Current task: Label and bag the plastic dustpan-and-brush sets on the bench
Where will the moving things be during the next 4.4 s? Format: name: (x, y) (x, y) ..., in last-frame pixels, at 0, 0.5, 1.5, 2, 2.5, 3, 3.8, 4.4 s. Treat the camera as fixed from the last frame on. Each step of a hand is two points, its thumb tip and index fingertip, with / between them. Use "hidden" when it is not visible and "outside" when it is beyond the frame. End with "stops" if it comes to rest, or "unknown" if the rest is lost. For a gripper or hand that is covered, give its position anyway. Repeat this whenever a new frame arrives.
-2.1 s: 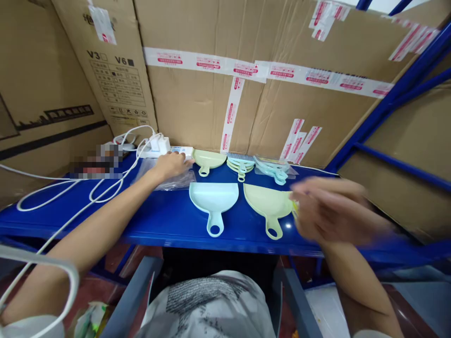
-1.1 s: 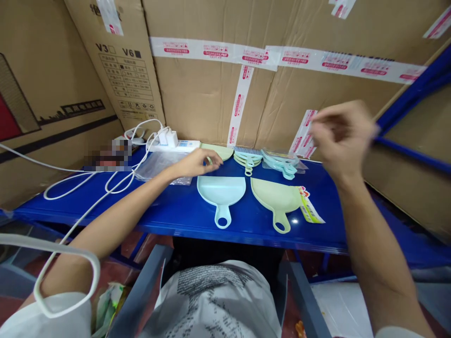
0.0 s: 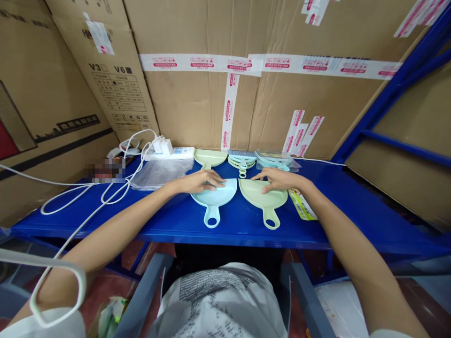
light blue hand brush: (242, 158) (242, 158) (213, 194) stops
pale green hand brush: (242, 163) (242, 163) (242, 163) (242, 163) (237, 163) (258, 157) (266, 198) (266, 198)
left hand: (216, 189)/(226, 188) (217, 176)/(224, 176) (202, 156)/(207, 156) (207, 164)/(212, 165) (208, 166)/(213, 167) (210, 171)/(212, 170) stops
right hand: (258, 194)/(250, 181) (246, 169)/(246, 165) (212, 220)/(212, 226) (240, 178)/(243, 175) (240, 175)/(240, 177) (278, 174)/(276, 177) (248, 172)/(249, 170) (237, 166)/(238, 165)

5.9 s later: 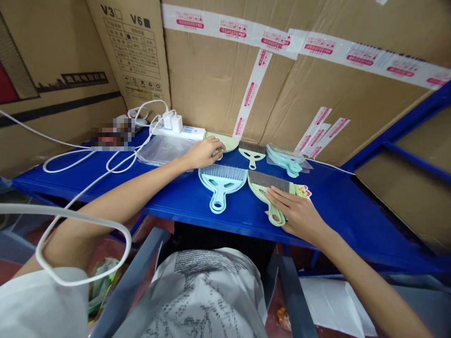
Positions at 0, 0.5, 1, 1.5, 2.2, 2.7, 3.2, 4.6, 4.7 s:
yellow-green label card: (304, 192) (304, 192) (304, 192) (304, 192) (304, 192) (304, 192) (304, 192) (304, 192) (314, 206)
left hand: (220, 153)/(223, 153) (220, 152)/(224, 153) (222, 153)/(225, 154) (223, 156)/(226, 157) (207, 200)/(238, 164) (206, 202)/(236, 168) (201, 200)/(233, 169) (217, 185)/(236, 160) (228, 166)/(235, 154)
right hand: (276, 211)/(262, 192) (232, 217)/(225, 191) (227, 198)/(220, 187) (226, 198)/(219, 189) (270, 201)/(259, 169) (267, 210)/(253, 169) (271, 213)/(251, 170) (309, 180)/(315, 179) (307, 192)/(312, 189)

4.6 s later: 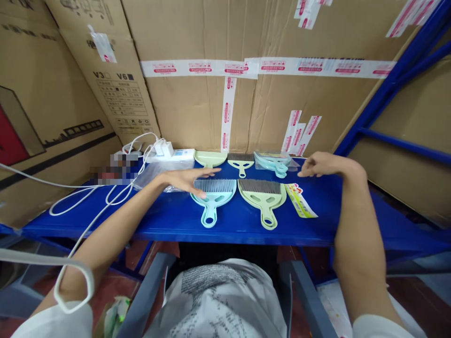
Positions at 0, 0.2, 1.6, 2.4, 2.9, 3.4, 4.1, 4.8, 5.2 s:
yellow-green label card: (300, 201) (301, 202) (262, 187) (260, 188) (258, 188) (254, 188) stops
yellow-green label card: hidden hidden (294, 198) (294, 198) (294, 198) (294, 198) (296, 198) (250, 165) (212, 188)
left hand: (207, 199)/(222, 173) (214, 180)/(221, 167) (210, 173)/(212, 174) (210, 172)/(212, 175) (210, 173)/(213, 175) (211, 173)/(213, 175) (210, 174)/(213, 175) (208, 159)/(207, 166) (205, 155)/(206, 164)
right hand: (294, 178)/(301, 176) (296, 189)/(302, 186) (270, 183)/(275, 185) (264, 193)/(262, 187) (240, 215)/(225, 202) unknown

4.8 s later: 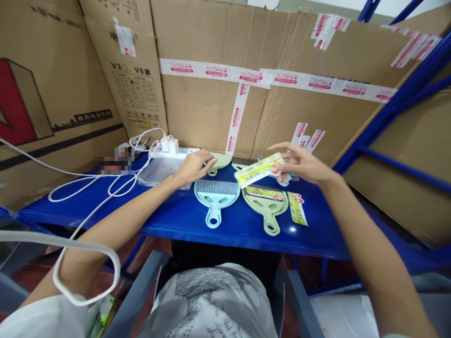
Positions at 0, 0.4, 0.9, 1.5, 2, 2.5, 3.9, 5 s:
yellow-green label card: (259, 170) (216, 188) stops
right hand: (277, 171)/(269, 154) (230, 185)/(229, 181) (222, 191)/(217, 184) (219, 191)/(216, 185) (213, 214)/(218, 215) (212, 229)/(219, 228) (229, 215)/(220, 171) (212, 231)/(217, 232)

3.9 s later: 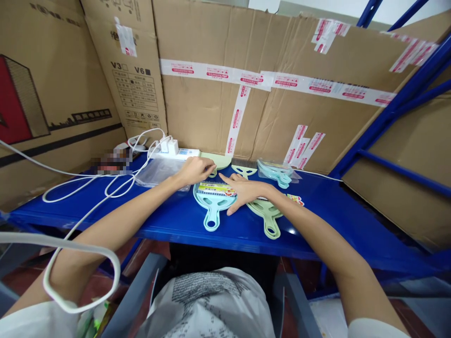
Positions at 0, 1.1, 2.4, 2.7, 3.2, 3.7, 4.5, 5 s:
light blue dustpan: (214, 198) (214, 198) (229, 185) (227, 185) (224, 205) (224, 192) (219, 198) (247, 165)
light blue hand brush: (214, 200) (214, 200) (229, 188) (227, 187) (219, 210) (216, 196) (211, 198) (242, 163)
yellow-green label card: (216, 190) (216, 190) (230, 177) (230, 178) (232, 196) (233, 187) (230, 194) (257, 166)
clear plastic bag: (159, 172) (159, 172) (159, 172) (159, 172) (159, 172) (159, 172) (159, 172) (171, 175)
left hand: (214, 167)/(212, 171) (215, 166)/(210, 172) (220, 170)/(220, 168) (220, 177)/(222, 167) (224, 187)/(229, 170) (224, 176)/(226, 163) (227, 174)/(227, 164) (181, 165)/(169, 160)
right hand: (228, 217)/(220, 173) (211, 234)/(216, 235) (225, 224)/(234, 228) (225, 212)/(225, 201) (237, 192)/(229, 184) (236, 198)/(229, 181) (232, 217)/(227, 172) (252, 182)/(262, 151)

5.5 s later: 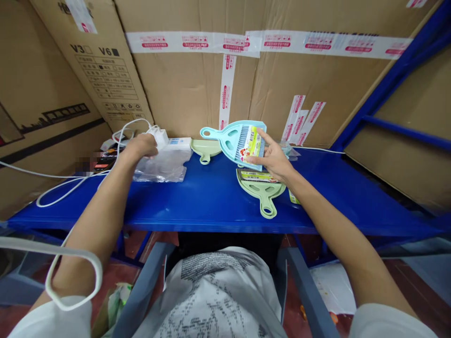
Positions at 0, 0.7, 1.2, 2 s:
light blue dustpan: (242, 144) (239, 163) (235, 179) (223, 157)
light blue hand brush: (235, 142) (231, 166) (226, 182) (215, 156)
yellow-green label card: (252, 145) (249, 161) (245, 173) (238, 157)
clear plastic bag: (162, 164) (184, 189) (201, 212) (189, 161)
left hand: (166, 149)/(158, 146) (194, 170)/(192, 166) (217, 191)/(215, 185) (176, 113)/(188, 125)
right hand: (246, 161)/(258, 126) (255, 181)/(244, 140) (255, 193)/(230, 155) (236, 178)/(238, 137)

